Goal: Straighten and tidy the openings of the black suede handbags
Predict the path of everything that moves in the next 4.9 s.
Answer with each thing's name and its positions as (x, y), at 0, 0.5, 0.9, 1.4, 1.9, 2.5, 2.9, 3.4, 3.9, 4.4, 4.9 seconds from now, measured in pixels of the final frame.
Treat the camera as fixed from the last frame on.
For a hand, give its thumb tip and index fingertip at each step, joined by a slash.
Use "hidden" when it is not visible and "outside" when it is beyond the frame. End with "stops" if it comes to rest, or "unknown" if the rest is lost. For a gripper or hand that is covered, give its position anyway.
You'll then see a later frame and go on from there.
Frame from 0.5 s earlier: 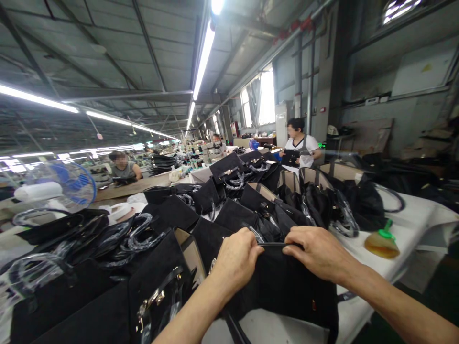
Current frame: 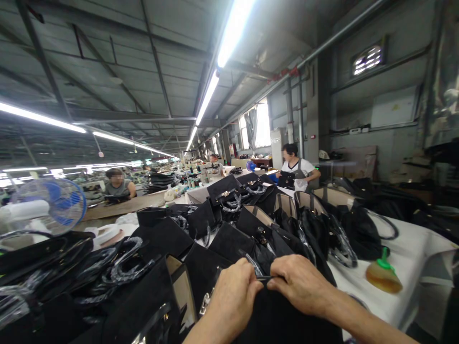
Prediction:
black suede handbag: (281, 321) (281, 325) outside outside outside outside outside outside outside outside outside
left hand: (256, 284)/(252, 289) (254, 306)/(247, 287) (216, 330)/(230, 313) (240, 311)/(242, 298) (259, 313)/(265, 302) (260, 299)/(255, 304) (260, 297)/(255, 302) (245, 301)/(242, 295) (226, 312)/(224, 309) (232, 306)/(228, 311) (234, 310)/(231, 311)
right hand: (271, 283)/(279, 289) (271, 295)/(282, 302) (288, 311)/(305, 317) (284, 307)/(307, 317) (284, 312)/(308, 321) (282, 309)/(302, 319) (272, 302)/(291, 311) (266, 290)/(277, 300) (264, 293)/(278, 302) (263, 296)/(275, 305) (258, 298)/(253, 298)

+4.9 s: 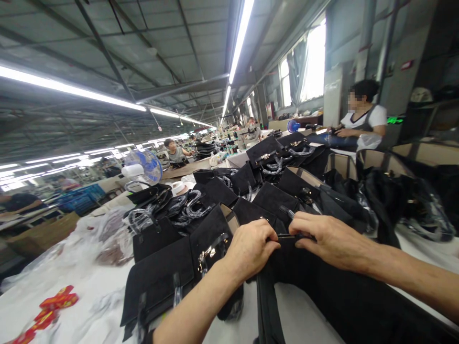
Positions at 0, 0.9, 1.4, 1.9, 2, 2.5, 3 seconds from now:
left hand: (279, 244)/(276, 245) (279, 244)/(277, 247) (280, 242)/(279, 245) (281, 241)/(278, 244) (280, 240)/(277, 244) (269, 244)/(270, 243) (272, 243)/(271, 243)
right hand: (302, 241)/(297, 239) (300, 237)/(304, 244) (302, 237)/(305, 243) (300, 236)/(304, 238) (300, 235)/(296, 235) (293, 234)/(293, 241) (284, 237)/(292, 243)

